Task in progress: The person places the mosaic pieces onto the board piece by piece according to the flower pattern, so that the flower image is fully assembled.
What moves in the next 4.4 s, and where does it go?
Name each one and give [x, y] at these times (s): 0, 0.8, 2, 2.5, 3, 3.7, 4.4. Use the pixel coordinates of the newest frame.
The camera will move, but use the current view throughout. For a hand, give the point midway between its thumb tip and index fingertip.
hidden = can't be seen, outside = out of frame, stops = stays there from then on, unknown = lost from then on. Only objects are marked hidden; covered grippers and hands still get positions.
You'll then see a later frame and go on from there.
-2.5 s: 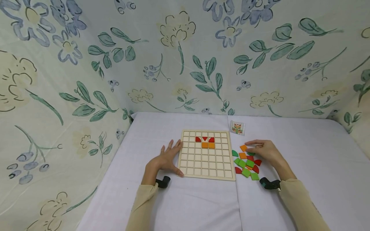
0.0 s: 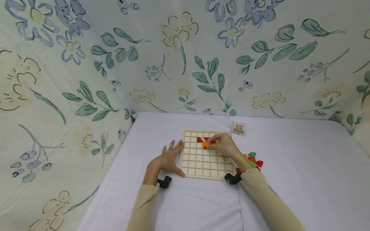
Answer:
right hand: [211, 145] [206, 145] [217, 144] [240, 150] [247, 156] [248, 157] [250, 156]

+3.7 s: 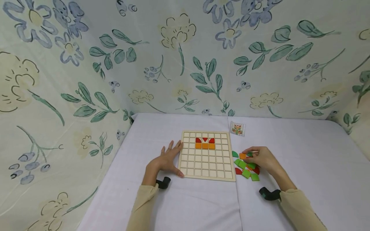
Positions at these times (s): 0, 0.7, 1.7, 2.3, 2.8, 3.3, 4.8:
orange square tile: [243, 156] [243, 154] [209, 151] [206, 151] stops
right hand: [246, 157] [249, 156] [214, 153] [210, 152] [209, 153] [209, 152] [241, 153]

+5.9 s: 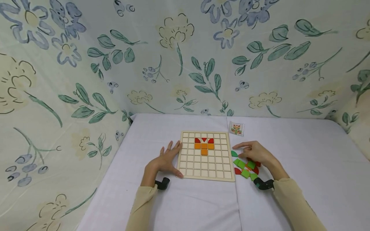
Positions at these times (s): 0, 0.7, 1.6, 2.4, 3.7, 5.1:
teal quarter-circle tile: [234, 153] [235, 155] [235, 155] [233, 153] [212, 152] [211, 152]
right hand: [240, 153] [240, 156] [239, 157] [236, 154] [215, 152] [247, 150]

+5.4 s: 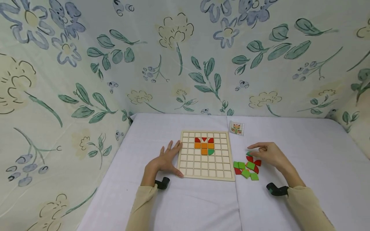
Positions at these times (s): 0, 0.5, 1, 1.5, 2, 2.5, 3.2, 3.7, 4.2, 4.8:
teal quarter-circle tile: [249, 153] [249, 153] [246, 153] [243, 151] [241, 152] [241, 152] [239, 152] [235, 148] [209, 149] [199, 150]
right hand: [252, 152] [254, 154] [252, 153] [250, 151] [243, 153] [244, 153] [244, 153] [241, 149] [214, 151] [203, 153]

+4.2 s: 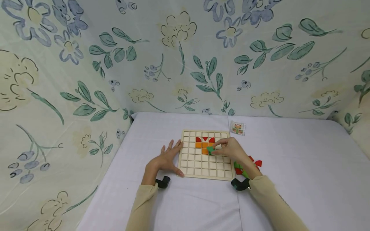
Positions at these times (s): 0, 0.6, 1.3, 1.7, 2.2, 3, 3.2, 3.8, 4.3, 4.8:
teal quarter-circle tile: [210, 149] [200, 150] stops
right hand: [215, 151] [204, 152] [203, 152] [203, 152] [214, 149] [246, 160] [247, 164] [245, 166] [244, 162] [246, 162]

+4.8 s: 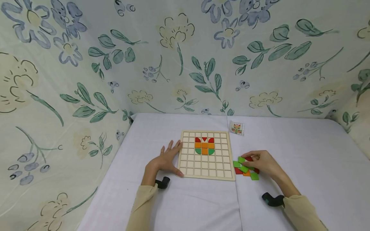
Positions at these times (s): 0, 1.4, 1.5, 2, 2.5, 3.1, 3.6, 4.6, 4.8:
light green square tile: [241, 160] [241, 158] [241, 158] [240, 156] [217, 157] [206, 158] stops
right hand: [246, 161] [246, 159] [246, 160] [245, 158] [222, 158] [210, 160] [209, 159] [231, 155] [241, 157]

